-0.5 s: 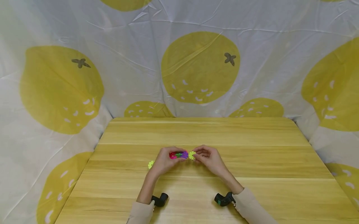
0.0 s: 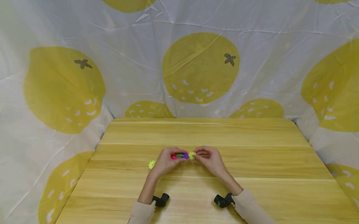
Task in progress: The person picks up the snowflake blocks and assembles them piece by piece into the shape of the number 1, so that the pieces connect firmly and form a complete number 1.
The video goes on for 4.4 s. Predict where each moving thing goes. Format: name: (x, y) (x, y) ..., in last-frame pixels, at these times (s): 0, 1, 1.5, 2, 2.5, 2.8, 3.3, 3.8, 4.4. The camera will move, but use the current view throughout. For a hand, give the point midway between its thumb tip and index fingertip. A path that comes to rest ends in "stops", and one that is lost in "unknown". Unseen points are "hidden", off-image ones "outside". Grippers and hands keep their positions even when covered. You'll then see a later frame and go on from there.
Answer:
yellow snowflake block: (192, 156) (190, 156) (191, 156) (191, 157) (192, 156) (191, 157) (187, 157) (181, 153) (180, 152)
left hand: (184, 158) (184, 159) (184, 157) (185, 160) (184, 158) (184, 159) (183, 158) (179, 154) (178, 153)
right hand: (190, 155) (189, 156) (189, 155) (189, 157) (189, 155) (187, 157) (184, 155) (186, 151) (181, 155)

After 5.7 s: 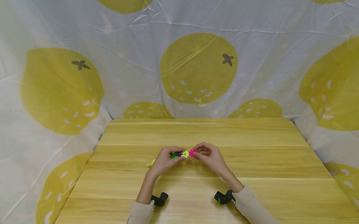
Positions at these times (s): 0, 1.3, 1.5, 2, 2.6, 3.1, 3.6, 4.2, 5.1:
multicolored snowflake block chain: (171, 156) (173, 157) (173, 157) (173, 157) (175, 159) (179, 158) (182, 151) (190, 151) (193, 155)
yellow snowflake block: (185, 154) (187, 156) (188, 156) (187, 156) (192, 152) (195, 147) (190, 133) (193, 132) (191, 139)
pink snowflake block: (193, 153) (193, 156) (193, 156) (192, 154) (196, 150) (200, 144) (191, 129) (193, 128) (190, 135)
left hand: (183, 156) (184, 157) (185, 157) (185, 157) (175, 153) (172, 158) (177, 152) (186, 150) (189, 155)
right hand: (190, 153) (187, 157) (188, 158) (188, 155) (193, 150) (197, 144) (196, 144) (187, 152) (190, 157)

